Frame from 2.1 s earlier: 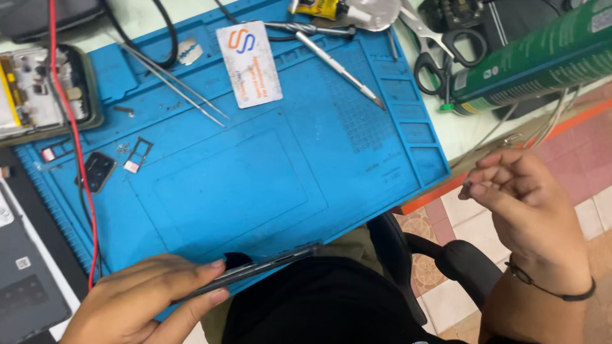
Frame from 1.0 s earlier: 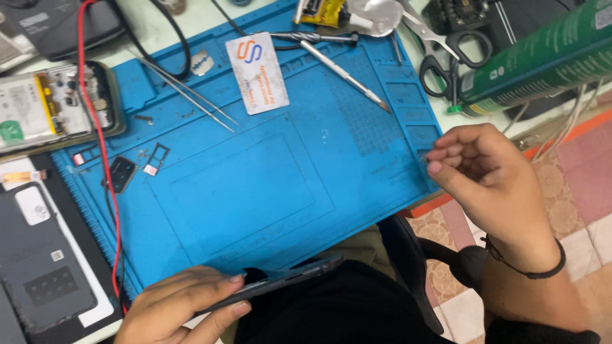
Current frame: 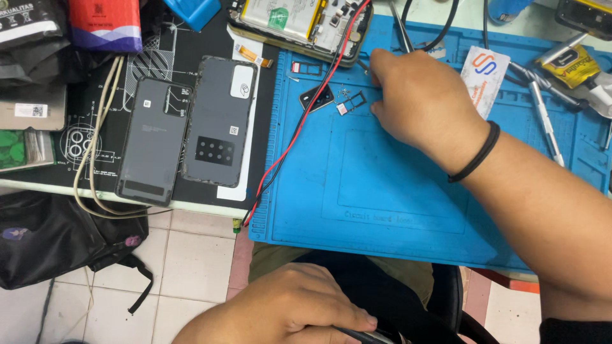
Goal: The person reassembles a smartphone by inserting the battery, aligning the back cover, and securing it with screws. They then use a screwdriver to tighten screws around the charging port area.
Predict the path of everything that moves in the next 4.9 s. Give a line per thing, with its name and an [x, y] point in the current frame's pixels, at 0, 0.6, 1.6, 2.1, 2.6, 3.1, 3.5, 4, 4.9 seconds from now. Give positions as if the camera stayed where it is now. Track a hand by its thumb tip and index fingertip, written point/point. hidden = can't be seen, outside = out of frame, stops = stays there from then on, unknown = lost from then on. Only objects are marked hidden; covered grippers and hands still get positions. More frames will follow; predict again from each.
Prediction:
black smartphone with open back: [368, 336] [398, 324] [351, 330] [361, 325] [376, 274] [425, 244] [419, 254] [419, 257] [427, 245]
left hand: outside/[362, 328] [357, 328]/[370, 306] outside/[359, 330] [347, 340]/[361, 322] [330, 292]/[345, 268] [390, 259]/[391, 235] [394, 262]/[393, 245] [398, 265]/[398, 248] [407, 259]/[406, 244]
right hand: [376, 106]/[383, 82] [441, 93]/[430, 85] [281, 106]/[278, 105] [300, 105]/[285, 100] [440, 296]/[408, 230] [467, 265]/[487, 240] [461, 280]/[459, 260] [459, 284]/[455, 264] [445, 269]/[448, 238]

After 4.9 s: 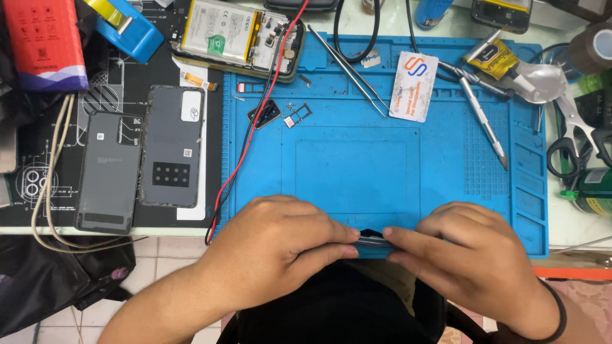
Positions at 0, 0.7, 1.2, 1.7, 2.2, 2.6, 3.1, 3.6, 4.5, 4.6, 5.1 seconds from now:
black smartphone with open back: [371, 242] [339, 224] [345, 219] [391, 230] [413, 229] [415, 218] [418, 216] [399, 214] [344, 195] [345, 196] [362, 203]
left hand: [348, 258]/[347, 243] [328, 235]/[324, 217] [330, 234]/[324, 200] [382, 251]/[382, 223] [399, 249]/[401, 221] [402, 250]/[405, 197] [389, 229]/[398, 210] [390, 220]/[397, 166] [362, 218]/[350, 176] [362, 217]/[353, 180] [372, 226]/[373, 199]
right hand: [395, 263]/[392, 233] [359, 249]/[356, 216] [366, 237]/[377, 216] [404, 256]/[422, 223] [419, 252]/[442, 219] [426, 234]/[442, 205] [439, 236]/[455, 211] [424, 237]/[442, 220] [375, 238]/[394, 192] [377, 239]/[396, 191] [401, 244]/[407, 211]

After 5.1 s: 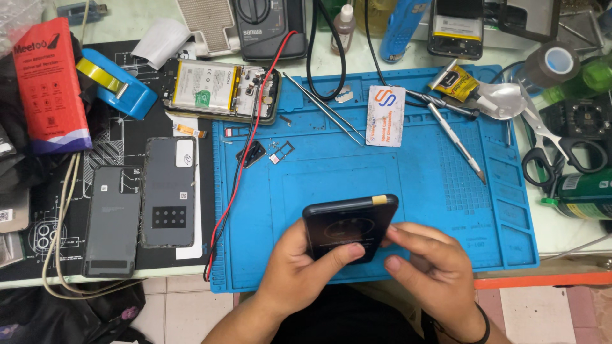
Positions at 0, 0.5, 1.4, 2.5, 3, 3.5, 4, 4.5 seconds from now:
black smartphone with open back: [348, 229] [381, 251] [356, 231] [388, 239] [347, 215] [376, 240] [362, 274] [342, 257]
left hand: [357, 251]/[356, 225] [370, 269]/[371, 242] [341, 225]/[338, 201] [347, 249]/[324, 199] [343, 236]/[334, 207] [341, 288]/[320, 219] [347, 308]/[378, 245] [340, 293]/[356, 225]
right hand: [390, 265]/[392, 233] [408, 275]/[438, 228] [377, 248]/[401, 192] [456, 257]/[358, 249] [411, 241]/[387, 216] [436, 248]/[421, 223] [430, 288]/[398, 253] [510, 272]/[504, 267]

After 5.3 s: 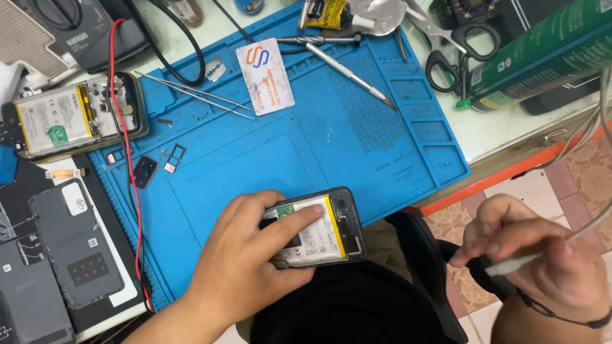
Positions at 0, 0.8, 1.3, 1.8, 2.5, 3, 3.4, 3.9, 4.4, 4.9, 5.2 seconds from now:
black smartphone with open back: [292, 232] [311, 225] [311, 219] [304, 213] [293, 196] stops
grey charging cable: [564, 241] [475, 183] [480, 196] [466, 179] [359, 163] stops
grey precision screwdriver: [322, 40] [322, 40] [322, 40] [322, 40] [322, 40] [322, 40] [322, 40] [316, 41] [326, 35] [251, 139] [220, 147]
left hand: [302, 267]/[313, 208] [320, 258]/[335, 205] [319, 254]/[340, 199] [319, 248]/[333, 195] [320, 236]/[311, 190] [265, 247]/[213, 193] [263, 247]/[221, 202] [245, 244]/[226, 231] [253, 250]/[232, 236] [243, 250]/[225, 239] [244, 251]/[226, 240]
right hand: [538, 243]/[483, 250] [412, 214]/[405, 206] [399, 209]/[404, 201] [392, 198]/[390, 193] [352, 220]/[330, 154] [350, 212]/[330, 152] [348, 206]/[329, 146] [336, 41]/[331, 38] [346, 55]/[346, 39] [259, 147]/[256, 132] [218, 155]/[219, 140]

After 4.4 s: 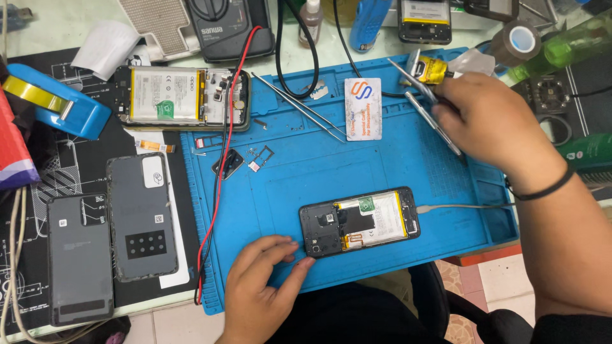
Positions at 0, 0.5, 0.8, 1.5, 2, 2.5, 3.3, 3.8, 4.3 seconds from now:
grey precision screwdriver: [423, 88] [338, 159] [306, 158] [296, 149] [299, 140] [330, 144] [367, 224] stops
left hand: [309, 263]/[293, 244] [310, 261]/[295, 246] [312, 262]/[298, 247] [313, 264]/[298, 248] [313, 264]/[298, 248] [299, 255]/[287, 242] [312, 243]/[305, 231] [301, 241]/[304, 229] [293, 251]/[293, 240]
right hand: [438, 110]/[440, 96] [348, 169]/[345, 155] [307, 167]/[308, 153] [295, 159]/[296, 145] [299, 147]/[302, 136] [339, 148]/[339, 144] [378, 216]/[371, 224] [376, 218]/[370, 222] [373, 229]/[375, 217]

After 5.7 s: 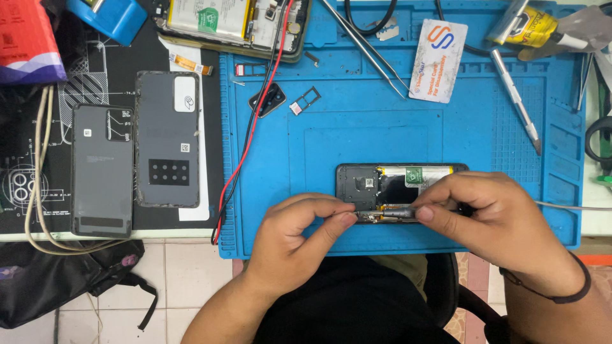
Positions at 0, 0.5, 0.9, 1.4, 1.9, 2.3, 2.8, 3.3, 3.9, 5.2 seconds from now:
black smartphone with open back: [402, 193] [402, 193] [402, 193] [402, 193] [402, 193] [402, 193] [402, 193] [402, 193] [402, 193] [420, 147]
grey precision screwdriver: [419, 212] [444, 196] [397, 197] hidden hidden hidden hidden hidden hidden [298, 165]
left hand: [349, 221]/[349, 210] [352, 236]/[310, 153] [351, 231]/[319, 152] [351, 230]/[322, 154] [352, 228]/[323, 153] [350, 227]/[324, 151] [351, 227]/[326, 152] [349, 227]/[327, 155] [326, 211]/[312, 172] [294, 202]/[301, 184]
right hand: [424, 215]/[422, 210] [452, 208]/[450, 187] [423, 217]/[415, 195] [417, 223]/[399, 204] [420, 225]/[388, 203] [428, 226]/[406, 209] [419, 224]/[396, 207] [410, 226]/[393, 205] [386, 220]/[397, 197] [463, 144]/[441, 136]

